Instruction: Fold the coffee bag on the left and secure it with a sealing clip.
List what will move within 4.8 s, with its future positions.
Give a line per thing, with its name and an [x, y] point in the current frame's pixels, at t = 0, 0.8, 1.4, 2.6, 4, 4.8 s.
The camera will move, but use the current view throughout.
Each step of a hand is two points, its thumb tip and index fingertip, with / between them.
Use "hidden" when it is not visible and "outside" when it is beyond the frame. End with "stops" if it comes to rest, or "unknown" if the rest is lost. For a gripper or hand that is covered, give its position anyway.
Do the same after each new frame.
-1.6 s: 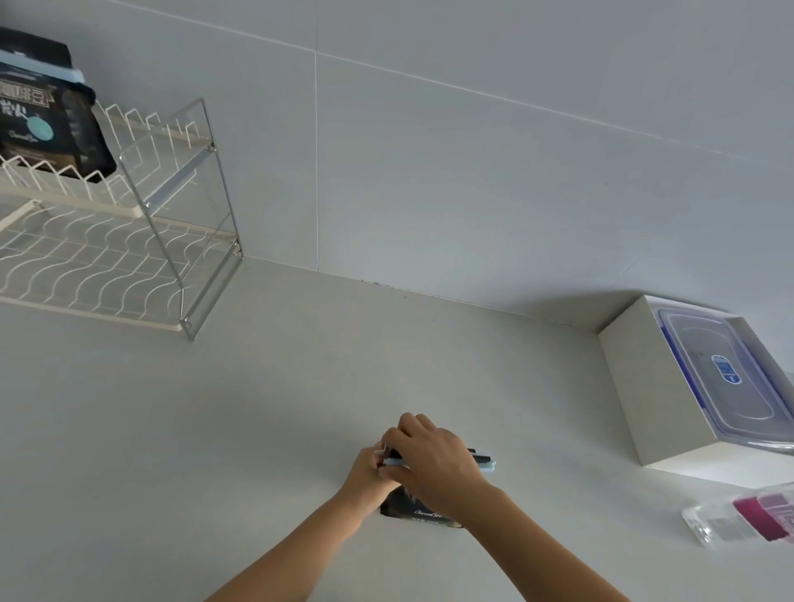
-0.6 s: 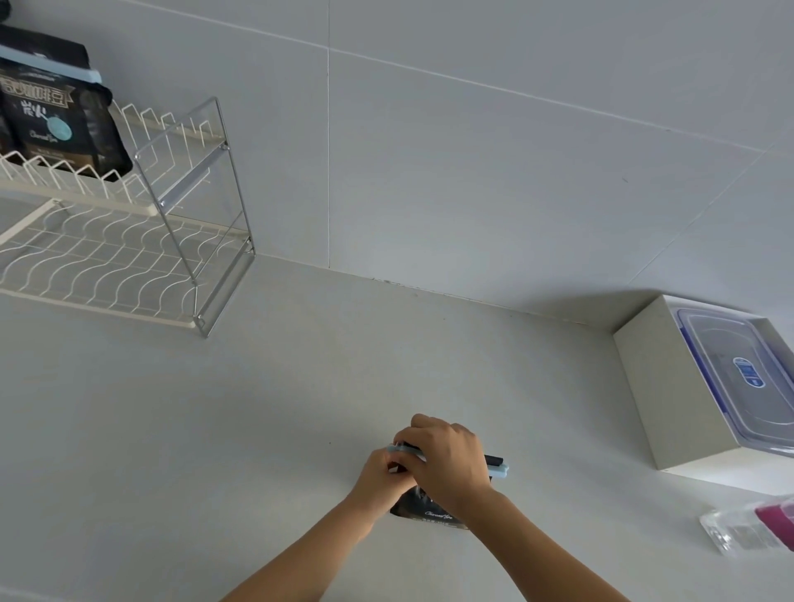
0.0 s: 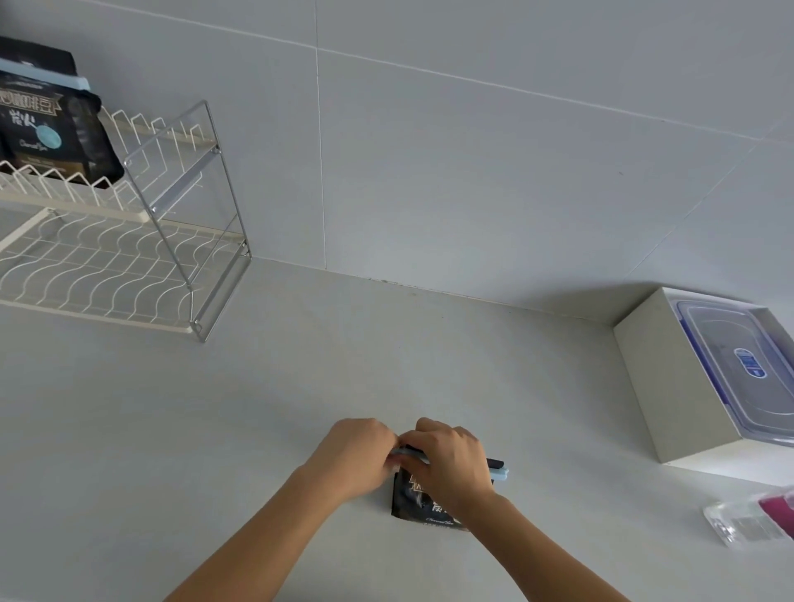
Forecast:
black coffee bag: [433, 499] [439, 496] [433, 487] [446, 497] [490, 495] [456, 503]
light blue sealing clip: [447, 464] [445, 471] [447, 474] [453, 487] [486, 486] hidden
left hand: [395, 444]/[381, 452] [404, 439]/[396, 471] [400, 454]/[410, 444] [444, 447]/[440, 454] [502, 494]/[482, 478] [481, 468]/[461, 473]
right hand: [390, 449]/[395, 447] [415, 445]/[417, 446] [416, 455]/[419, 459] [485, 490]/[478, 480] [510, 475]/[493, 495] [478, 450]/[475, 462]

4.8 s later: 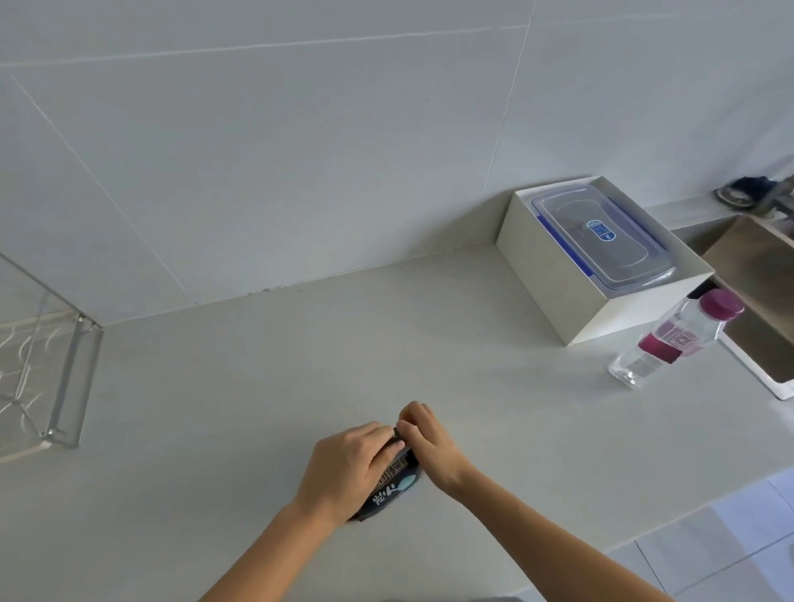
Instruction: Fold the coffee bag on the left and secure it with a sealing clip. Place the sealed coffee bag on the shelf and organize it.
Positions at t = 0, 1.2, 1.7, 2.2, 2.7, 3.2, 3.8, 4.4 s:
black coffee bag: [391, 482] [373, 495] [352, 475] [328, 483] [346, 471] [348, 431] [245, 357] outside
light blue sealing clip: hidden [365, 481] [339, 464] [316, 470] [337, 462] [343, 411] [238, 328] outside
left hand: [399, 440]/[383, 454] [347, 479]/[348, 469] [317, 462]/[321, 456] [321, 468]/[321, 459] [311, 462]/[307, 439] [324, 440]/[312, 436] [221, 385]/[217, 354] outside
right hand: [398, 420]/[400, 432] [377, 457]/[382, 454] [358, 433]/[368, 437] [306, 463]/[310, 453] [342, 435]/[332, 426] [382, 420]/[381, 402] [287, 365]/[289, 339] outside

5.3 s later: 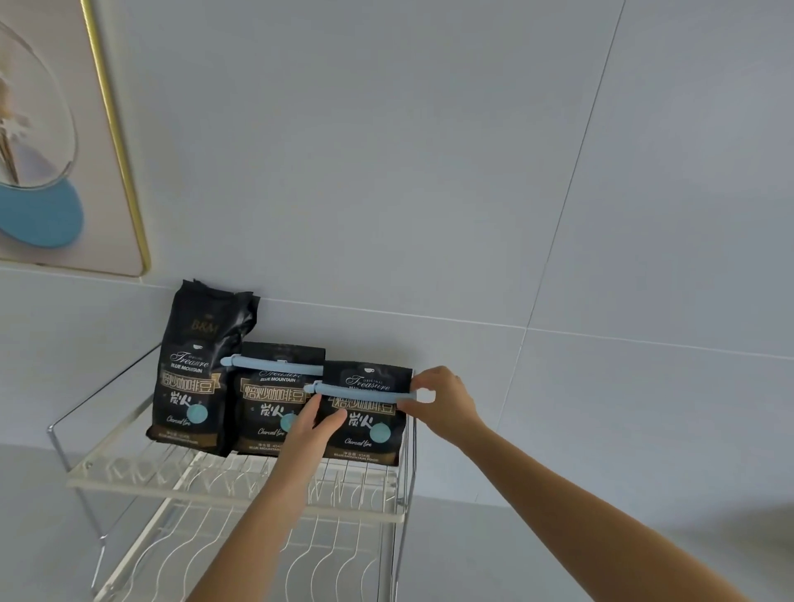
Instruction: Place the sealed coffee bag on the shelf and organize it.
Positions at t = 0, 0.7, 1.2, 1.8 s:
left hand: [345, 409]/[330, 389] [349, 418]/[338, 396] [370, 437]/[352, 402] [381, 455]/[359, 406]
right hand: [399, 397]/[405, 386] [386, 409]/[403, 399] [391, 393]/[400, 381] [380, 420]/[371, 426]

